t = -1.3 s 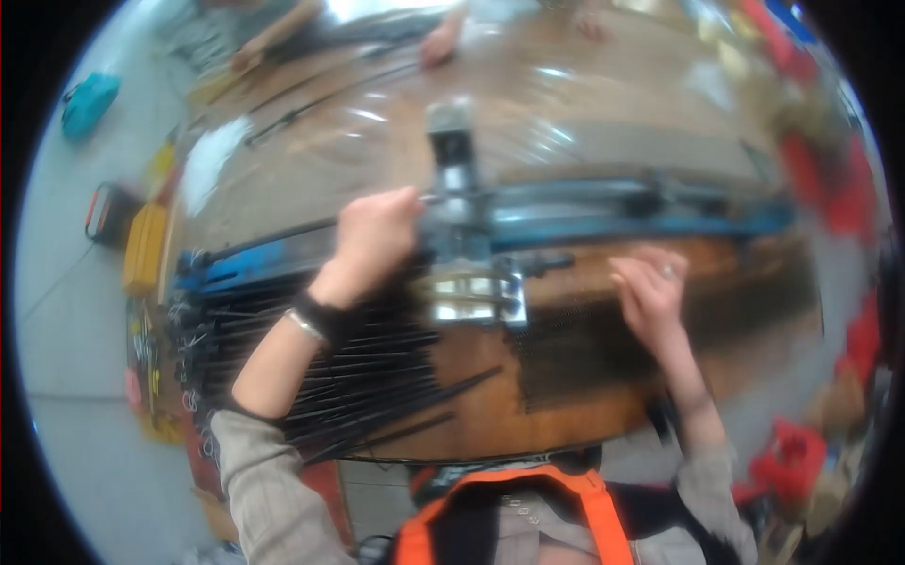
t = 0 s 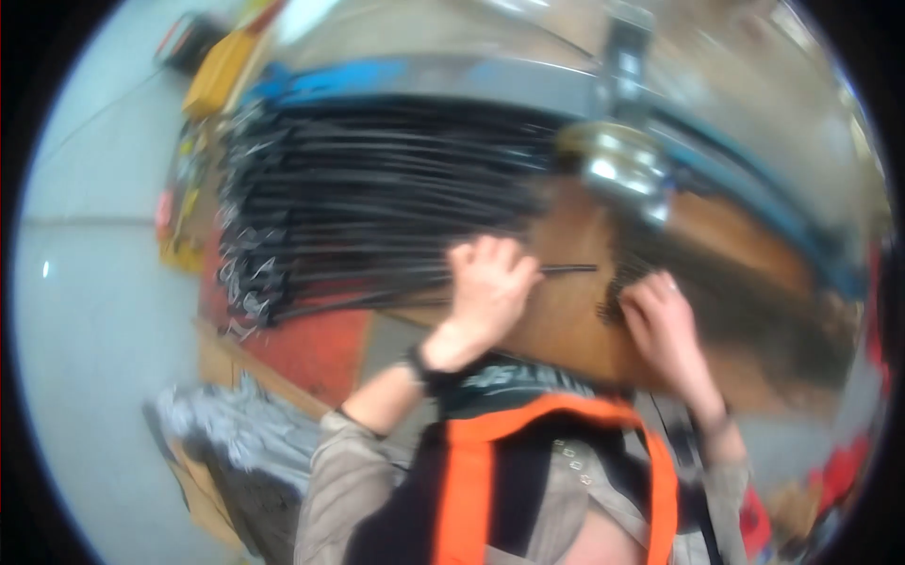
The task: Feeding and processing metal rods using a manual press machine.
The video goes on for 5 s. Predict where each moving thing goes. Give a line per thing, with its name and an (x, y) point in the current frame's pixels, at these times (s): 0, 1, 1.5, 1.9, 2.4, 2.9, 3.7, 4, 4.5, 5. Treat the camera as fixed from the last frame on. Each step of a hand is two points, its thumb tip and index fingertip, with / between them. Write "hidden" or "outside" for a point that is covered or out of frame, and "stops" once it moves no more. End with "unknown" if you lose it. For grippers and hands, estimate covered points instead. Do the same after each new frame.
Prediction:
black umbrella shaft tube: (417, 274) (658, 163) (652, 149) (561, 125) (366, 26) (338, 94) (497, 78) (503, 76) (503, 66) (470, 43)
long thin coil spring: (665, 304) (745, 263) (768, 244) (733, 216) (688, 70) (582, 48) hidden hidden hidden hidden
black sliding press carriage: (825, 244) (825, 244) (825, 244) (825, 244) (825, 244) (825, 244) (808, 233) (788, 224) (806, 234) (823, 245)
left hand: (535, 280)/(527, 271) (666, 200)/(719, 202) (669, 191)/(729, 193) (589, 136)/(647, 133) (378, 12)/outside (380, 76)/(396, 42) (601, 95)/(584, 92) (598, 93)/(578, 90) (580, 85)/(570, 85) (558, 65)/(561, 57)
right hand: (630, 310)/(628, 301) (739, 273)/(761, 256) (744, 239)/(769, 218) (722, 232)/(742, 209) (646, 90)/(642, 82) (608, 76)/(612, 81) (795, 211)/(799, 213) (781, 215)/(787, 198) (691, 219)/(699, 203) (655, 276)/(665, 260)

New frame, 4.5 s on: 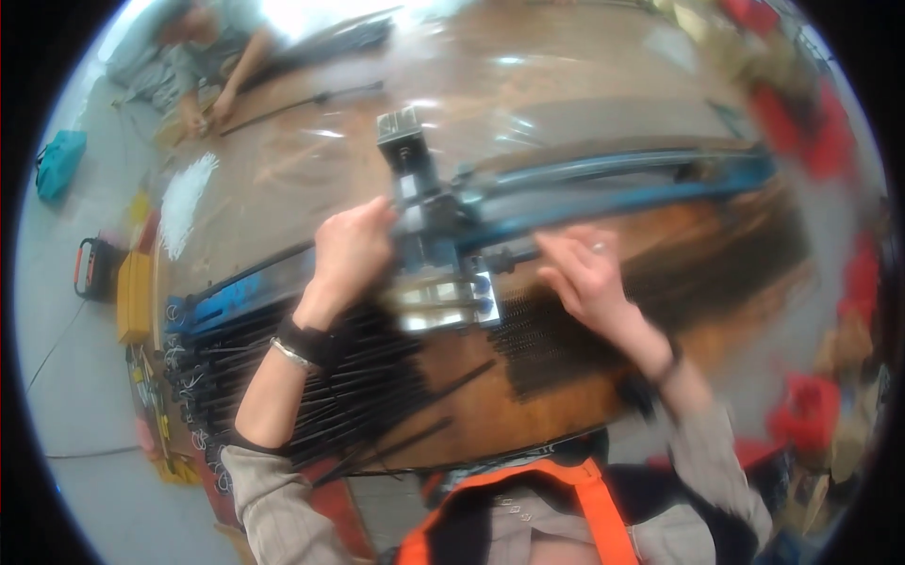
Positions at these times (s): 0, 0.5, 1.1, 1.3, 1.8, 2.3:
black umbrella shaft tube: (318, 240) (284, 236) hidden hidden hidden hidden
black umbrella shaft tube: (403, 415) (403, 415) (378, 432) (389, 444) (361, 408) (397, 209)
long thin coil spring: hidden hidden (576, 341) (588, 344) (593, 374) (703, 251)
black sliding press carriage: (681, 175) (705, 170) stops
left hand: (387, 213)/(380, 217) (362, 205)/(361, 196) (468, 388)/(461, 383) (484, 396)/(477, 389) (486, 401)/(489, 389) (517, 245)/(575, 213)
right hand: (549, 264)/(546, 247) (548, 332)/(546, 315) (539, 367)/(531, 362) (540, 361)/(527, 348) (528, 393)/(496, 362) (667, 265)/(683, 238)

